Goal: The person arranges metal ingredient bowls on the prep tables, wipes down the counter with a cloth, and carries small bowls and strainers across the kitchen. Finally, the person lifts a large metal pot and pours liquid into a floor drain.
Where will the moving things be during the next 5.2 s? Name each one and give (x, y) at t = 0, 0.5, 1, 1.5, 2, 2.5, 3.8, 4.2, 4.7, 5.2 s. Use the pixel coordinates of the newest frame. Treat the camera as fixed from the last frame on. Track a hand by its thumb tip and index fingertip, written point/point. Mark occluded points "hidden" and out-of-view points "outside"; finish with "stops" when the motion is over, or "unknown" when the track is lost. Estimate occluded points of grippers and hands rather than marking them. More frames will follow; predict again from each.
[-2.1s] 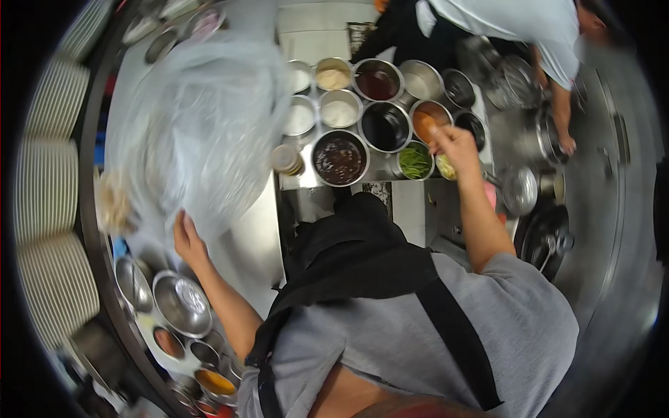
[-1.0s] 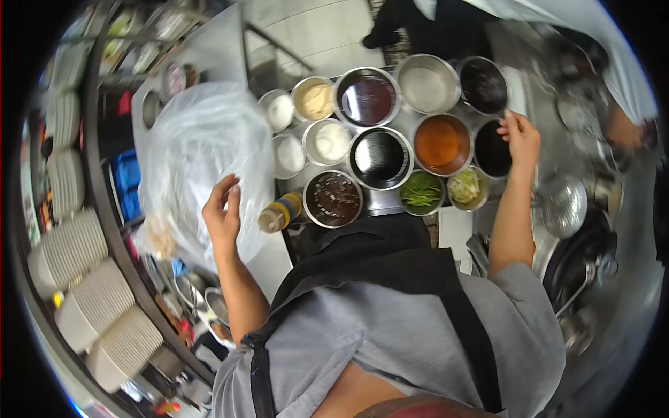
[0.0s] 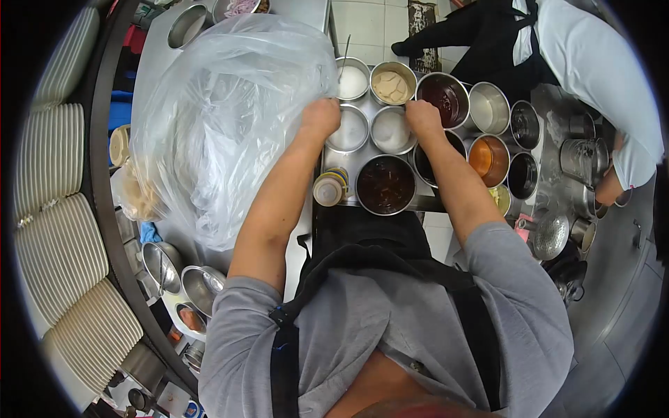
small steel cup of white granules: (346, 129) (350, 134) (187, 174) (187, 201) stops
small steel cup of off-white powder: (393, 130) (409, 122) (264, 73) (185, 159) (181, 164) stops
small steel cup of white seasoning with spoon: (349, 79) (349, 79) (349, 79) (349, 79) (349, 79) (348, 78) (219, 177) (185, 157) (172, 121) (170, 120)
small steel cup of beige powder: (392, 84) (392, 84) (392, 84) (392, 84) (392, 84) (392, 95) (293, 35) (184, 88) (188, 74) (182, 83)
left hand: (332, 108)/(332, 105) (324, 118)/(319, 115) (182, 200)/(183, 204) (183, 220)/(185, 222) (252, 161)/(257, 156) (339, 92)/(340, 95) (219, 203)/(225, 196) (191, 179)/(192, 184) (179, 121)/(185, 120) (181, 131)/(177, 128)
right hand: (411, 108)/(411, 110) (424, 102)/(427, 97) (275, 53)/(286, 51) (177, 149)/(186, 144) (418, 72)/(424, 75) (403, 70)/(400, 69) (315, 7)/(332, 10) (183, 77)/(191, 78) (194, 69)/(191, 61) (189, 86)/(179, 79)

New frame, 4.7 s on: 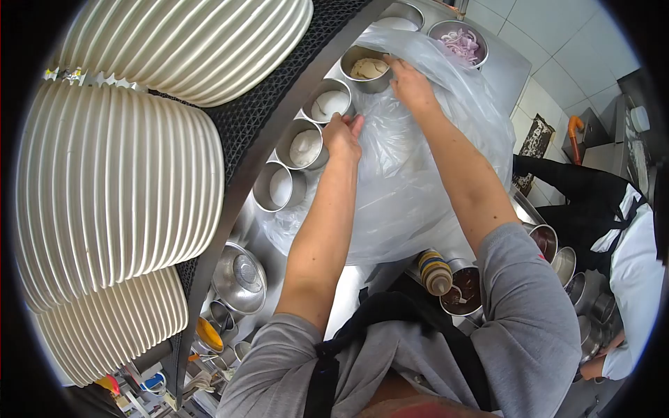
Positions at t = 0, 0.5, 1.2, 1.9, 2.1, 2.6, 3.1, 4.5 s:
steel pot of thick dark sauce with spoon: (569, 292) (569, 292) (569, 292) (569, 292) (569, 292) (566, 287) (576, 298) (330, 202)
left hand: (338, 110)/(342, 113) (335, 122)/(331, 115) (343, 114)/(332, 101) (389, 206)/(386, 190) (471, 210)/(470, 188) (520, 313)/(527, 304) (511, 308)/(516, 296) (359, 271)/(352, 256)
right hand: (388, 74)/(389, 63) (372, 85)/(365, 69) (418, 101)/(414, 93) (547, 351)/(545, 348) (562, 350)/(559, 348) (568, 301)/(568, 302) (578, 311)/(574, 316) (358, 210)/(362, 214)

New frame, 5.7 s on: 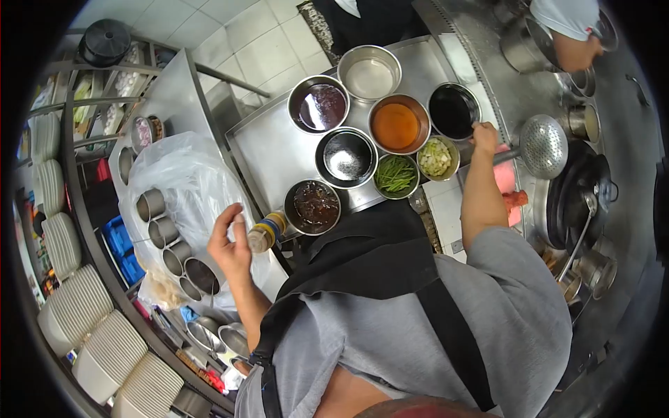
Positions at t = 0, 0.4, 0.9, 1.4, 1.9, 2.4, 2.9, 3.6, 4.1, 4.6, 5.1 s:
steel pot of thick dark sauce with spoon: (203, 274) (203, 274) (203, 274) (203, 274) (203, 274) (199, 270) (179, 261) (174, 253) (174, 253) (174, 253) (184, 235)
steel pot of black sauce: (454, 111) (453, 111) (456, 105) (451, 79) (345, 103) (208, 213) (191, 255) (197, 278) (210, 286) (213, 281) (215, 281)
left hand: (237, 214)/(235, 205) (259, 202)/(258, 195) (261, 210)/(260, 202) (265, 210)/(263, 204) (195, 315)/(199, 315) (201, 289)/(202, 291) (183, 277)/(186, 276) (223, 277)/(225, 276) (246, 299)/(238, 295) (249, 298)/(240, 293) (231, 285)/(239, 279)
right hand: (475, 119)/(475, 125) (474, 122)/(480, 130) (478, 114)/(484, 122) (484, 85)/(492, 92) (397, 71)/(411, 74) (216, 177)/(219, 182) (183, 232)/(186, 233) (185, 265)/(187, 261) (205, 279)/(209, 278) (208, 277)/(216, 272) (177, 220)/(183, 215)

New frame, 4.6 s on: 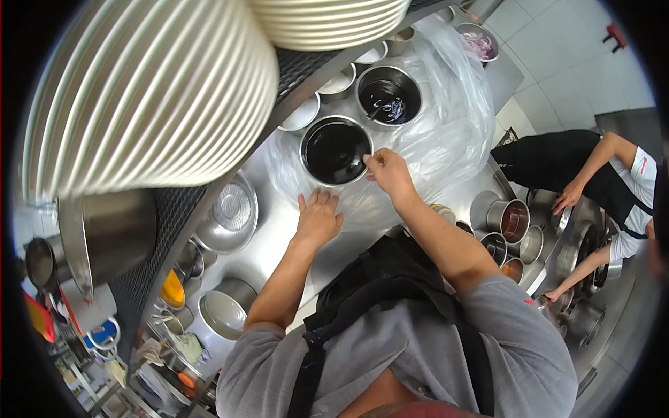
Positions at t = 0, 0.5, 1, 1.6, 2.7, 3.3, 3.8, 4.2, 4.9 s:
steel pot of dark red sauce: (510, 220) (510, 220) (510, 220) (510, 220) (510, 220) (510, 220) (510, 219) (511, 212) (541, 144)
large clear plastic bag: (397, 138) (397, 138) (397, 138) (397, 138) (397, 138) (397, 138) (397, 138) (397, 138) (400, 115)
left hand: (339, 214)/(335, 197) (366, 192)/(367, 195) (366, 198)/(359, 190) (372, 205)/(367, 193) (409, 196)/(401, 199) (493, 270)/(488, 267) (491, 286)/(488, 278) (476, 256)/(471, 246) (468, 102)/(449, 84)
right hand: (366, 155)/(372, 163) (417, 96)/(420, 103) (417, 99)/(417, 106) (405, 82)/(389, 73) (520, 216)/(517, 223) (536, 278)/(534, 277) (517, 239)/(515, 240) (521, 230)/(518, 232) (564, 163)/(563, 172)

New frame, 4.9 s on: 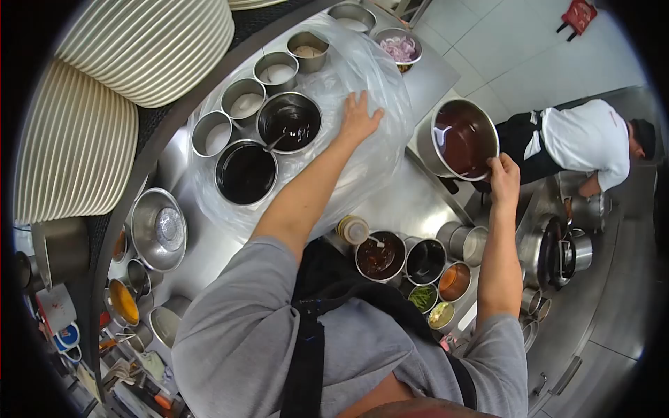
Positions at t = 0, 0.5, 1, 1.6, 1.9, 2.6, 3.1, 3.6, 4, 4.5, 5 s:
steel pot of black sauce: (247, 173) (247, 173) (247, 173) (246, 166) (248, 159) stops
steel pot of dark red sauce: (461, 140) (344, 72) (337, 77) stops
wide steel pot of soy sauce: (424, 261) (424, 261) (424, 261) (424, 261) (424, 261) (424, 261) (424, 261) (426, 260) (427, 249) (433, 237) (430, 191)
large clear plastic bag: (314, 131) (310, 144) (290, 150) (290, 150) (290, 150) (302, 149) (304, 134) stops
left hand: (379, 108)/(361, 93) (379, 146)/(362, 124) (252, 211)/(259, 208) (227, 187)/(223, 190) (227, 178)/(223, 181) (306, 216)/(302, 207) (286, 225)/(284, 216) (354, 284)/(355, 276) (363, 290)/(364, 281) (317, 265)/(316, 257) (327, 224)/(324, 219)
right hand: (491, 156)/(491, 166) (374, 77)/(374, 85) (360, 85)/(358, 92) (320, 119)/(323, 127) (323, 110)/(326, 118) (369, 187)/(374, 181) (476, 252)/(475, 249) (435, 276)/(432, 280) (443, 263)/(443, 264) (449, 249)/(450, 250) (461, 201)/(464, 206)

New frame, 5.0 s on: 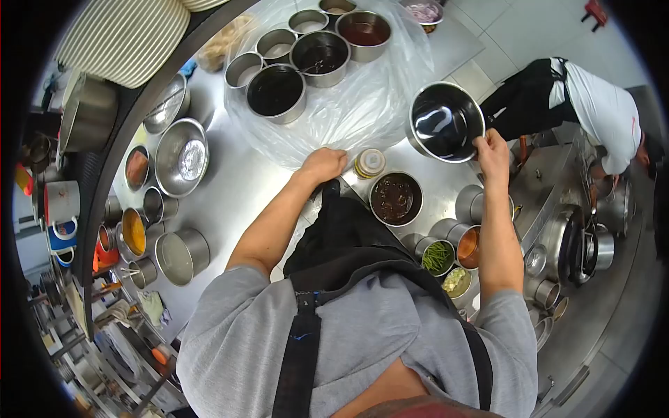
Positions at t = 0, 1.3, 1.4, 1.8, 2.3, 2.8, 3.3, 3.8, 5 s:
wide steel pot of soy sauce: (446, 122) (319, 126) stops
steel pot of orange oil: (467, 246) (467, 246) (467, 246) (467, 240) (469, 200) (397, 82) (367, 89) stops
steel pot of clear liquid: (474, 204) (474, 204) (474, 204) (474, 204) (474, 204) (474, 204) (474, 204) (474, 204) (442, 59)
large clear plastic bag: (329, 89) (329, 89) (329, 89) (329, 89) (329, 89) (329, 89) (329, 89) (329, 89) (332, 75)
left hand: (345, 155)/(343, 153) (329, 171)/(329, 161) (324, 171)/(326, 161) (371, 160)/(373, 153) (376, 185)/(381, 177) (323, 162)/(327, 155) (308, 147)/(311, 140) (403, 101)/(406, 93) (456, 98)/(459, 77)
right hand: (478, 136)/(483, 144) (450, 168)/(449, 157) (490, 214)/(492, 207) (483, 253)/(484, 255) (492, 212)/(494, 215) (432, 90)/(436, 96) (396, 97)/(395, 104) (500, 236)/(490, 237) (476, 68)/(477, 76)

